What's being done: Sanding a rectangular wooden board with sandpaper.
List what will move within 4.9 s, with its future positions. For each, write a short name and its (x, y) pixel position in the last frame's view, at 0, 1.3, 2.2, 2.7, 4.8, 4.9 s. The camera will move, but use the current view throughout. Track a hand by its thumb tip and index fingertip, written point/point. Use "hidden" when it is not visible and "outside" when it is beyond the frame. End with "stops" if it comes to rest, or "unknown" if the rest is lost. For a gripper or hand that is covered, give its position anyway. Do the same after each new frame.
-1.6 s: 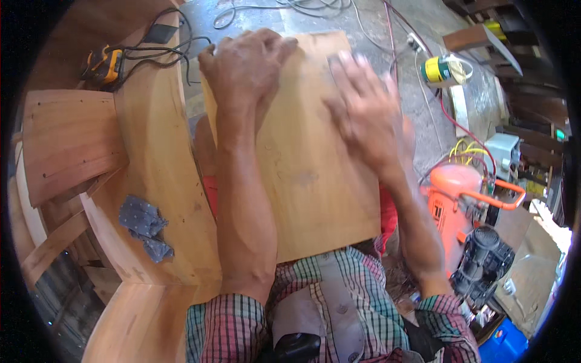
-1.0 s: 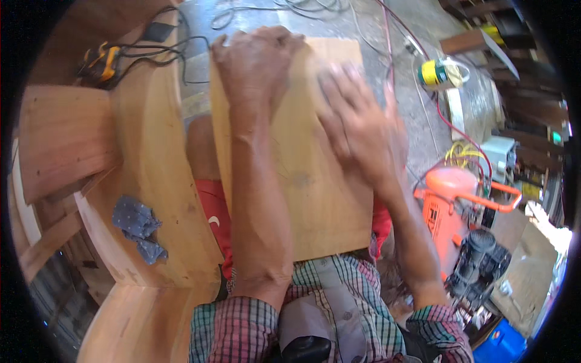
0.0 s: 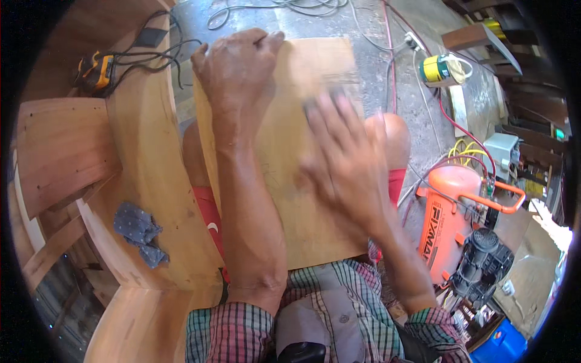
rectangular wooden board: (283, 152) (289, 153) (290, 148) (292, 147) (301, 147) (299, 147)
dark gray sandpaper piece: (325, 107) (338, 134) (349, 151) (347, 93) (355, 51) (352, 46)
left hand: (267, 40)/(271, 38) (271, 36)/(274, 21) (306, 36)/(279, 47) (302, 34)/(269, 45) (306, 35)/(275, 48) (306, 36)/(275, 50)
right hand: (302, 142)/(313, 93) (313, 165)/(325, 119) (324, 177)/(338, 130) (326, 145)/(338, 100) (334, 105)/(351, 66) (334, 85)/(351, 48)

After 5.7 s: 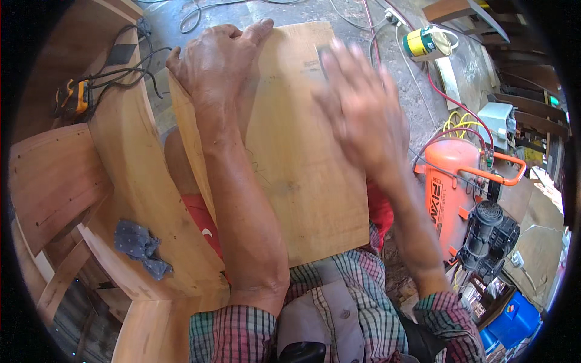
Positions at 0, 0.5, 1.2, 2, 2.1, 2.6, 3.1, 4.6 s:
dark gray sandpaper piece: (336, 60) (328, 37) (334, 130) (319, 119) (317, 111) (304, 86) (311, 46) (338, 74)
left hand: (268, 23)/(237, 46) (269, 23)/(243, 41) (262, 26)/(238, 45) (269, 31)/(245, 48) (280, 29)/(254, 41) (265, 17)/(241, 31) (257, 23)/(240, 39) (256, 26)/(242, 41)
right hand: (314, 95)/(329, 54) (307, 72)/(323, 31) (305, 180)/(323, 129) (291, 180)/(307, 118) (291, 168)/(307, 111) (283, 133)/(296, 82) (292, 94)/(303, 48) (318, 114)/(332, 71)

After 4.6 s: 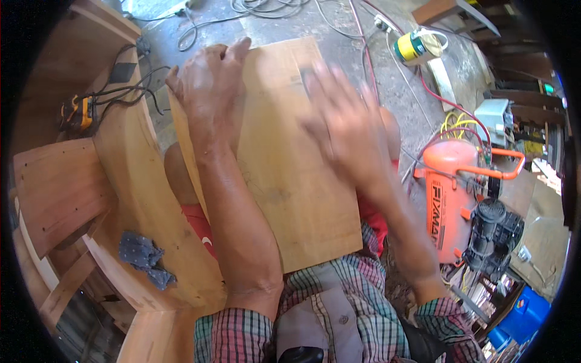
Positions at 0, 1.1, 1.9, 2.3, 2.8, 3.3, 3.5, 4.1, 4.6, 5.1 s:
rectangular wooden board: (271, 154) (259, 155) (260, 159) (257, 161) (256, 157) (264, 155) (268, 158) (263, 158) (271, 158) (230, 177)
dark gray sandpaper piece: (318, 80) (309, 131) (290, 147) (286, 131) (310, 121) (315, 99) (308, 67) (320, 157) (302, 38) (318, 114)
left hand: (239, 41)/(229, 55) (247, 47)/(235, 45) (234, 40)/(226, 49) (233, 49)/(225, 52) (235, 44)/(228, 50) (246, 42)/(231, 52) (235, 44)/(229, 56) (237, 51)/(230, 49) (238, 37)/(225, 52) (106, 101)/(108, 101)
right hand: (301, 120)/(312, 77) (291, 180)/(299, 133) (283, 199)/(281, 155) (273, 181)/(275, 133) (290, 168)/(302, 123) (293, 141)/(307, 92) (286, 110)/(301, 64) (295, 213)/(308, 161) (293, 45)/(295, 28) (328, 97)/(311, 71)

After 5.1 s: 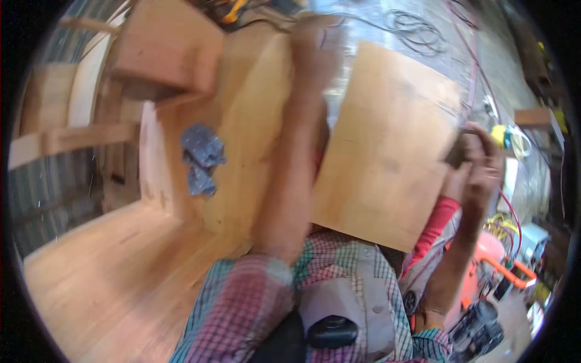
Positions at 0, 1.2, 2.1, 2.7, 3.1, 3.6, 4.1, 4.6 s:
rectangular wooden board: (386, 147) (394, 146) (406, 157) (400, 156) (397, 154) (400, 153) (398, 155) (406, 152)
dark gray sandpaper piece: (461, 147) (446, 108) (491, 85) (444, 79) (497, 95) (505, 112) (491, 93) (491, 78)
left hand: (338, 29)/(337, 30) (402, 31)/(387, 26) (406, 39)/(391, 45) (394, 33)/(383, 38) (399, 44)/(389, 49) (428, 70)/(418, 68) (430, 71)/(416, 69) (392, 15)/(390, 18)
right hand: (471, 142)/(470, 124) (446, 116)/(437, 101) (492, 83)/(489, 85) (448, 85)/(448, 68) (494, 98)/(494, 89) (502, 120)/(502, 110) (492, 97)/(493, 91) (499, 93)/(498, 83)

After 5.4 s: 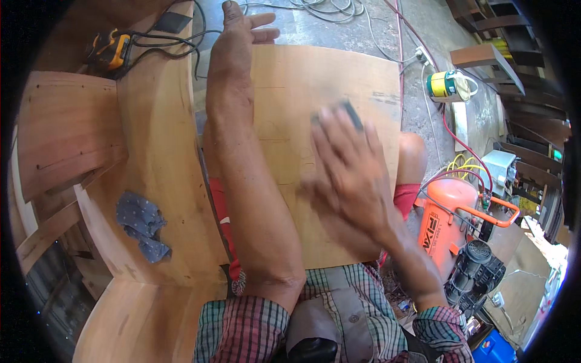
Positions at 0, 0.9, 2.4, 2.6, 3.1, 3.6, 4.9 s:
dark gray sandpaper piece: (337, 120) (333, 113) (328, 83) (331, 68) (331, 97) (331, 107) (378, 62)
left hand: (230, 3)/(273, 20) (251, 0)/(286, 28) (269, 33)/(262, 19) (273, 36)/(265, 22) (274, 35)/(267, 23) (261, 29)/(259, 24) (277, 30)/(268, 21)
right hand: (306, 180)/(320, 127) (310, 162)/(324, 108) (299, 140)/(313, 87) (305, 133)/(316, 79) (309, 156)/(321, 111) (311, 168)/(319, 119) (356, 86)/(367, 55)

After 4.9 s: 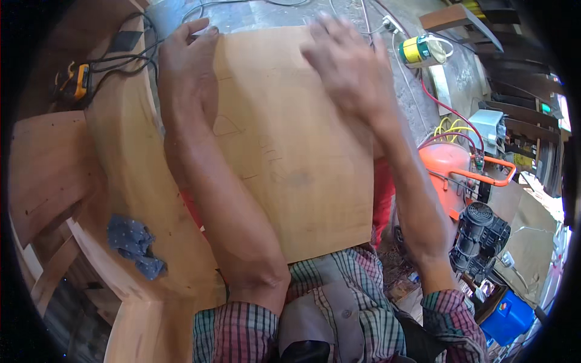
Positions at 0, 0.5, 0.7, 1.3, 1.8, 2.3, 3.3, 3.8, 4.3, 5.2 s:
dark gray sandpaper piece: (327, 33) (346, 35) (354, 116) (354, 104) (353, 102) (343, 55) (321, 35) (370, 102) (365, 111) (366, 64)
left hand: (214, 27)/(206, 20) (216, 27)/(208, 21) (210, 34)/(203, 27) (203, 35)/(198, 28) (207, 33)/(200, 26) (206, 31)/(201, 23) (204, 37)/(198, 29) (207, 35)/(204, 27) (208, 35)/(209, 28) (206, 29)/(205, 23)
right hand: (307, 63)/(314, 29) (322, 74)/(335, 37) (330, 169)/(343, 125) (326, 150)/(341, 106) (323, 142)/(341, 100) (318, 89)/(332, 54) (315, 32)/(317, 23) (374, 124)/(376, 98) (352, 103)/(361, 98) (353, 56)/(350, 57)

